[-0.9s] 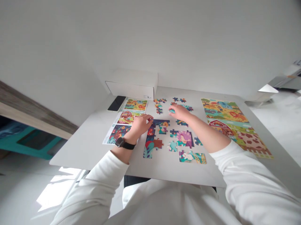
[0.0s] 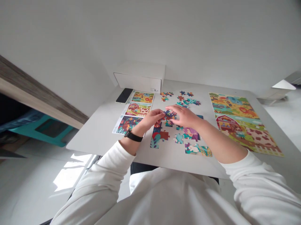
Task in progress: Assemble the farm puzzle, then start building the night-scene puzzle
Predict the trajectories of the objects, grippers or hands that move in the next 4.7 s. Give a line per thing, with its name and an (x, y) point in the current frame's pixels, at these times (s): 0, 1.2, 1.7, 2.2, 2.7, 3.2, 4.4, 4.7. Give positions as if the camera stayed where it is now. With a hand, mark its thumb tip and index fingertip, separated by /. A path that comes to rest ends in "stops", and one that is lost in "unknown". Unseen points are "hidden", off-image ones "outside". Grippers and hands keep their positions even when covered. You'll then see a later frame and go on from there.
left hand: (167, 114)/(163, 117) (163, 118)/(161, 120) (162, 120)/(161, 121) (164, 129)/(166, 121) (163, 133)/(165, 116) (162, 132)/(164, 116) (166, 127)/(168, 120) (166, 127)/(168, 121)
right hand: (172, 119)/(163, 109) (169, 131)/(167, 129) (168, 131)/(166, 129) (183, 120)/(180, 119) (192, 121)/(190, 120) stops

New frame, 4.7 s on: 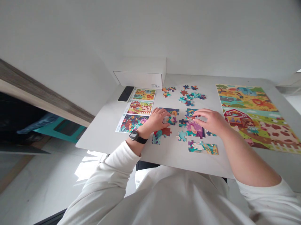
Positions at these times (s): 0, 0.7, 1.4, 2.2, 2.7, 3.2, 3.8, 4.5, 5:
teal and purple puzzle piece: (172, 121) (169, 122) (170, 131) (176, 144) (184, 145) stops
left hand: (169, 124)/(170, 118) (171, 124)/(173, 119) (170, 131)/(168, 126) (174, 141)/(173, 139) (181, 144)/(182, 141) (182, 144)/(183, 141) (178, 141)/(181, 137) (183, 147)/(188, 142) (190, 157)/(194, 149)

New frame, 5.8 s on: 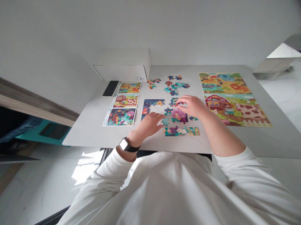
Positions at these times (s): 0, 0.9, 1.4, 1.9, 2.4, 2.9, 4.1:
dark blue floral puzzle piece: hidden hidden hidden (164, 109) (158, 110) (157, 110) (152, 109)
left hand: (161, 125)/(166, 119) (162, 125)/(165, 119) (148, 113)/(150, 107) (144, 110)/(146, 108) (143, 111)/(146, 109) (144, 111)/(146, 110) (141, 111)/(144, 109)
right hand: (177, 107)/(175, 105) (177, 107)/(174, 105) (176, 110)/(172, 105) (167, 110)/(164, 108) (161, 112)/(158, 109) (160, 113)/(159, 111) (157, 110)/(155, 109)

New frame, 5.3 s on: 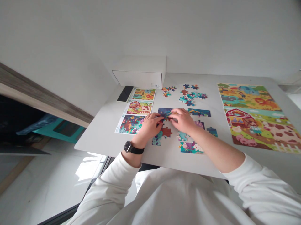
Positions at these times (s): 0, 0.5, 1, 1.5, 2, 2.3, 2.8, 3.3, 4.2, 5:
reddish-brown puzzle piece: (184, 92) (184, 92) (184, 92) (184, 92) (183, 92) (182, 94) (174, 110) (170, 120) (169, 123) (168, 124)
left hand: (161, 123)/(164, 119) (160, 122)/(163, 119) (159, 119)/(162, 118) (154, 116)/(158, 115) (153, 116)/(157, 115) (153, 115)/(157, 115) (161, 115)/(163, 116) (165, 118)/(164, 121) (163, 116)/(162, 119) (159, 118)/(160, 116)
right hand: (172, 118)/(168, 116) (178, 116)/(172, 114) (184, 106)/(179, 104) (191, 93)/(190, 92) (182, 96)/(183, 93) (181, 96)/(181, 93) (171, 108)/(171, 104) (170, 119)/(172, 118) (170, 122)/(168, 120) (173, 121)/(170, 118)

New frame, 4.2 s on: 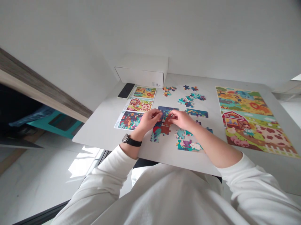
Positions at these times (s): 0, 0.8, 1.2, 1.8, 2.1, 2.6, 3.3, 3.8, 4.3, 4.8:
navy and orange puzzle piece: (173, 88) (173, 88) (173, 88) (173, 88) (173, 88) (173, 88) (171, 88) (178, 92) (189, 98) (182, 114)
left hand: (162, 114)/(161, 116) (158, 116)/(160, 114) (163, 124)/(164, 120) (162, 116)/(162, 118) (160, 116)/(161, 115) (159, 115)/(161, 114) (162, 117)/(164, 116) (167, 123)/(171, 122) (164, 117)/(166, 117) (175, 114)/(176, 112)
right hand: (168, 121)/(167, 118) (172, 120)/(169, 117) (173, 130)/(170, 129) (190, 114)/(185, 110) (204, 109)/(203, 105) (197, 100)/(194, 100) (172, 91)/(170, 87) (177, 97)/(178, 92) (188, 99)/(188, 97) (184, 114)/(187, 114)

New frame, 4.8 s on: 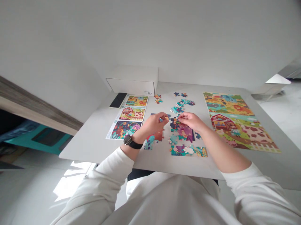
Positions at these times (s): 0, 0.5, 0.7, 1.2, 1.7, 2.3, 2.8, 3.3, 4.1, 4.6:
navy and orange puzzle piece: (174, 120) (167, 125) stops
left hand: (167, 120)/(167, 118) (165, 123)/(164, 123) (164, 125)/(164, 126) (164, 124)/(164, 126) (160, 122)/(160, 120) (162, 129)/(164, 124) (163, 129)/(165, 120) (160, 131)/(162, 121) (163, 125)/(165, 121) (161, 121)/(164, 120)
right hand: (176, 120)/(178, 119) (178, 122)/(177, 121) (178, 127)/(176, 125) (177, 129)/(173, 127) (175, 132)/(171, 130) (178, 131)/(174, 129) (178, 131)/(174, 129) (179, 131)/(173, 129) (178, 131)/(173, 129) (187, 123)/(183, 120)

